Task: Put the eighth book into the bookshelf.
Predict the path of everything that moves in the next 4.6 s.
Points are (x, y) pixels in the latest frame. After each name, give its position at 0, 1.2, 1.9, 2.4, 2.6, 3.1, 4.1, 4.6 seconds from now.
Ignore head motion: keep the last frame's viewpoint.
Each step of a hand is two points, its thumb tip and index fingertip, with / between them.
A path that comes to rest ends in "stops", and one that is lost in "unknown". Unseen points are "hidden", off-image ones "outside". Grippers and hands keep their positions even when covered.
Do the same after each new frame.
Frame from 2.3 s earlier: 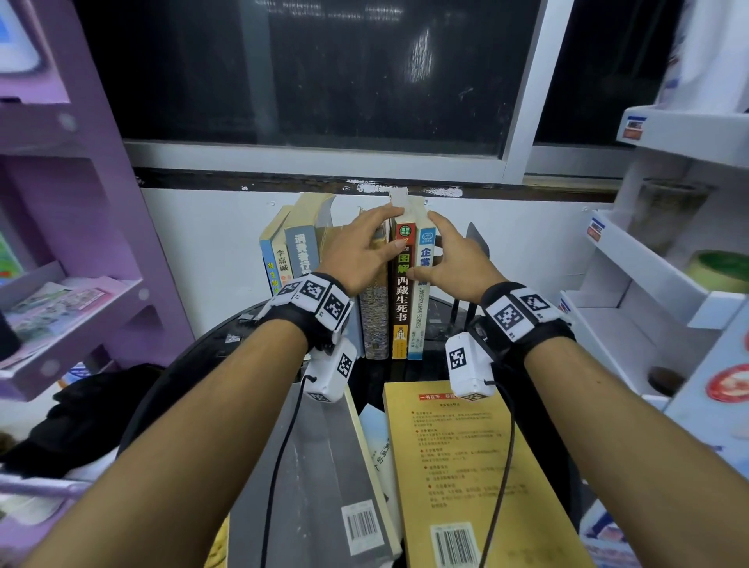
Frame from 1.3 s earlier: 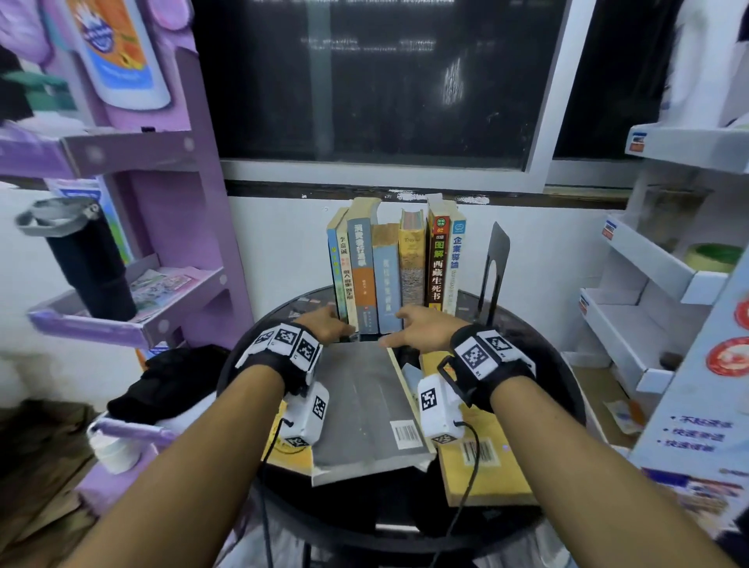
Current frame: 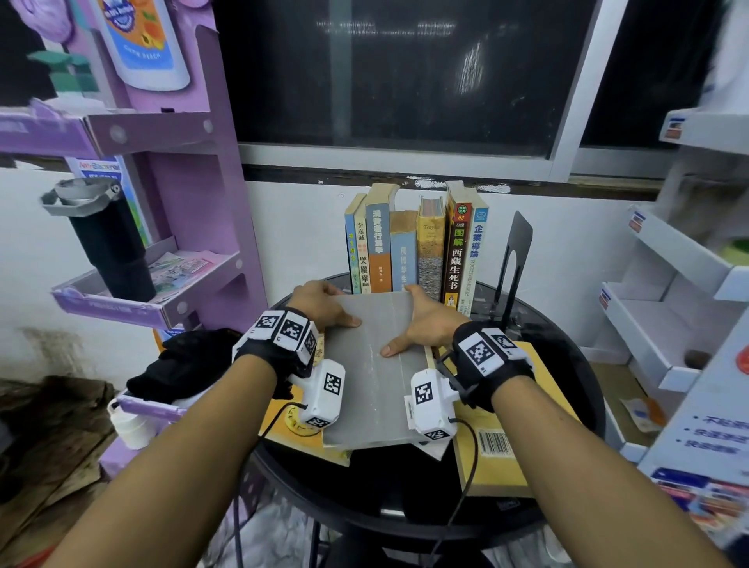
gray paperback book: (374, 369) (401, 297) (464, 287) (552, 289) (559, 277) (537, 250) (492, 243) (488, 242)
left hand: (363, 323)/(345, 301) (380, 254)/(371, 226) (442, 225)/(443, 190) (481, 211)/(479, 199) (493, 210)/(483, 193) (489, 217)/(483, 199) (475, 220)/(477, 201) (475, 220)/(479, 200)
right hand: (383, 352)/(409, 288) (420, 254)/(421, 221) (472, 246)/(466, 208) (547, 250)/(546, 218) (552, 244)/(554, 214) (533, 225)/(533, 209) (481, 228)/(479, 207) (475, 266)/(475, 210)

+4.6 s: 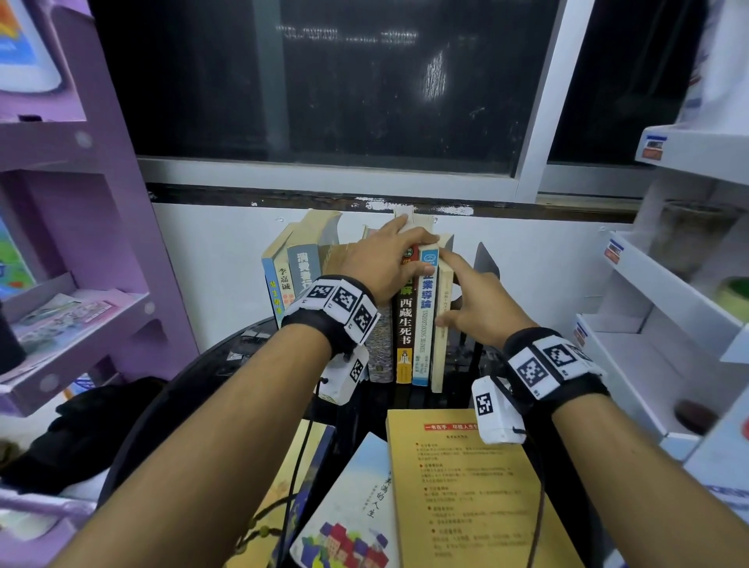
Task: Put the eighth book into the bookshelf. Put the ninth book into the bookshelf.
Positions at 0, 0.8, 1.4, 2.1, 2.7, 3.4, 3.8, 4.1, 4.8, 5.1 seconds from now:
large yellow book with red title strip: (470, 494) (470, 494) (470, 494) (470, 494) (472, 492) (466, 487) (459, 441) (461, 400) (424, 379) (419, 377)
left hand: (430, 262)/(434, 236) (427, 261)/(430, 233) (432, 264)/(436, 233) (407, 311)/(407, 274) (427, 419)/(394, 389) (424, 444)/(402, 391) (419, 396)/(402, 353) (419, 356)/(404, 314) (415, 328)/(409, 273) (403, 309)/(406, 267)
right hand: (433, 320)/(431, 249) (428, 312)/(430, 248) (432, 314)/(440, 240) (465, 359)/(476, 306) (472, 443)/(495, 398) (476, 467)/(487, 419) (469, 411)/(500, 343) (479, 351)/(516, 296) (479, 367)/(471, 295) (456, 350)/(454, 283)

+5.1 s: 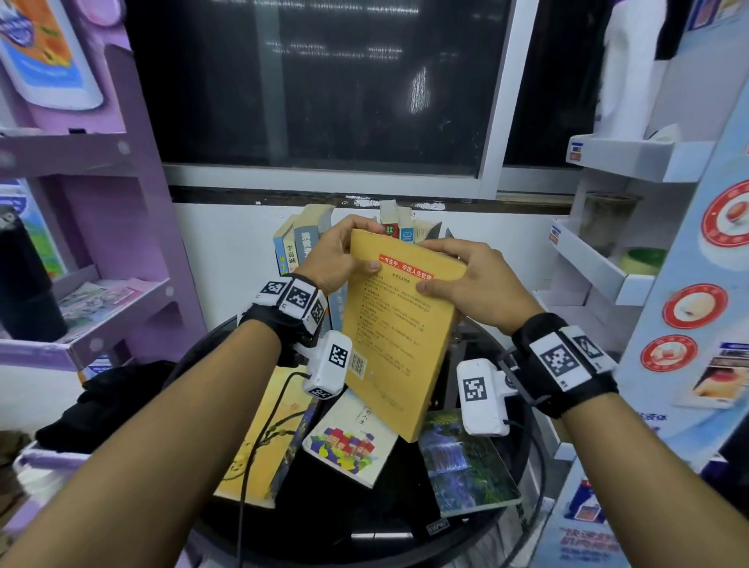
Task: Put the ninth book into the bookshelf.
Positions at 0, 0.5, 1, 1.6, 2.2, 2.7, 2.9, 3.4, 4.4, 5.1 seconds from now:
large yellow book with red title strip: (398, 331) (451, 341) (460, 313) (449, 278) (433, 265) (425, 265) (422, 265) (420, 266) (419, 261) (418, 257)
left hand: (381, 264)/(382, 233) (406, 230)/(403, 208) (427, 241)/(416, 217) (430, 240)/(408, 212) (423, 244)/(406, 218) (416, 252)/(404, 223) (413, 255)/(403, 223) (413, 255)/(403, 223) (412, 251)/(411, 224) (407, 252)/(403, 220)
right hand: (415, 282)/(414, 240) (467, 278)/(468, 244) (471, 259)/(474, 231) (456, 239)/(460, 218) (436, 237)/(443, 212) (421, 233)/(428, 209) (413, 235)/(419, 211) (416, 273)/(416, 213) (421, 265)/(418, 213) (414, 268)/(424, 215)

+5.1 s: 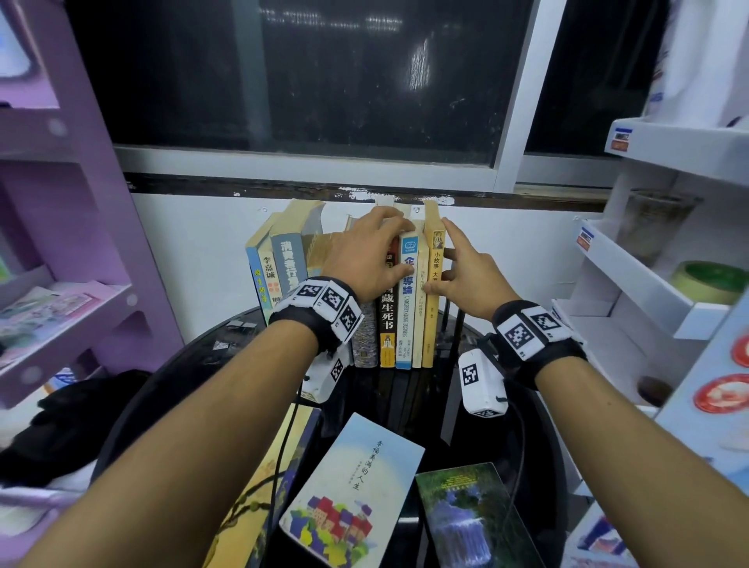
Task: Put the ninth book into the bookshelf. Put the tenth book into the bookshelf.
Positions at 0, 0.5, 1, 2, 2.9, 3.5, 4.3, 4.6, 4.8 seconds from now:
small pale-blue book with colorful houses: (353, 492) (353, 492) (360, 489) (357, 466) (457, 382) (470, 354) (444, 329) stops
left hand: (414, 266)/(409, 225) (387, 329)/(386, 288) (380, 439)/(371, 395) (360, 440)/(360, 388) (427, 303)/(420, 263) (453, 255)/(445, 215) (440, 258)/(432, 224) stops
right hand: (422, 285)/(435, 218) (417, 349)/(426, 304) (384, 457)/(401, 409) (393, 450)/(392, 409) (479, 345)/(473, 328) (483, 324)/(480, 303) (437, 313)/(437, 277) (435, 335)/(431, 273) (441, 330)/(434, 276)

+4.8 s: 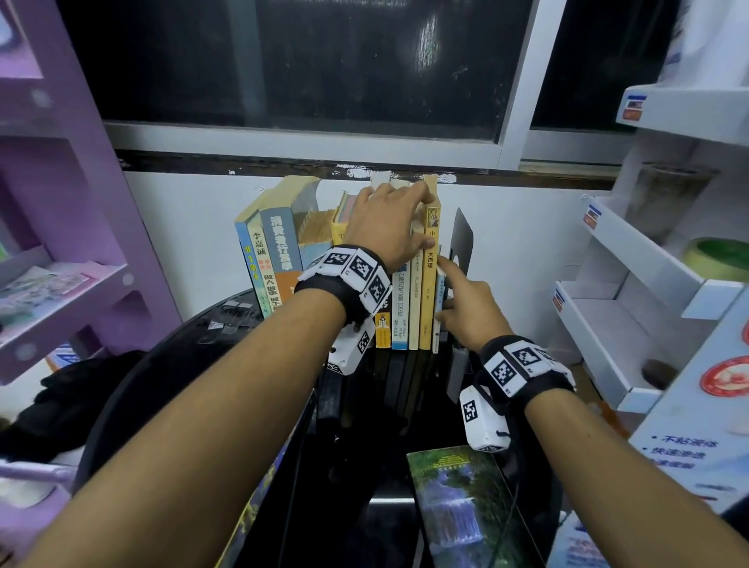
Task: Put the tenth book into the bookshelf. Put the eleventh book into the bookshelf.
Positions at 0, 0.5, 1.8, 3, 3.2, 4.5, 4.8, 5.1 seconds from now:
small green book with waterfall cover: (468, 509) (468, 509) (468, 509) (467, 491) (463, 474) (451, 318) (467, 318) (468, 316)
left hand: (436, 234)/(428, 201) (436, 234)/(429, 200) (432, 342)/(432, 292) (448, 486)/(433, 443) (440, 466)/(432, 427) (418, 343)/(398, 330) (408, 280)/(396, 248) (426, 231)/(417, 185)
right hand: (438, 310)/(431, 254) (434, 305)/(431, 255) (447, 399)/(446, 358) (467, 499)/(460, 442) (464, 482)/(457, 425) (460, 348)/(480, 317) (483, 330)/(492, 289) (492, 317)/(489, 270)

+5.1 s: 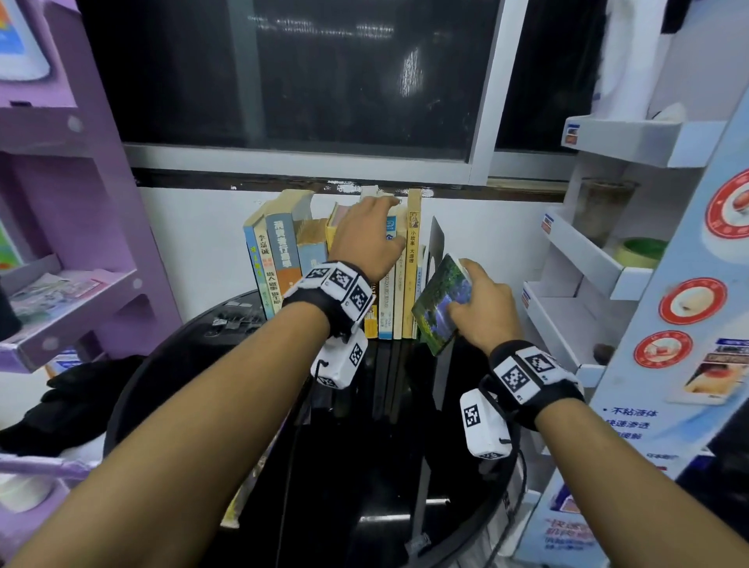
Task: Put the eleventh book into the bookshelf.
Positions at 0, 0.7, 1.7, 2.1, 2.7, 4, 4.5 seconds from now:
small green book with waterfall cover: (441, 305) (428, 296) (418, 293) (417, 294) (416, 293) (395, 297) (395, 297)
left hand: (403, 230)/(394, 195) (411, 241)/(410, 202) (407, 241)/(407, 204) (407, 242)/(407, 205) (407, 240)/(407, 205) (323, 302)/(319, 266) (248, 368)/(235, 342)
right hand: (458, 301)/(455, 263) (433, 292)/(424, 255) (416, 297)/(414, 262) (419, 296)/(413, 260) (415, 297)/(412, 266) (368, 306)/(380, 279) (276, 363)/(308, 339)

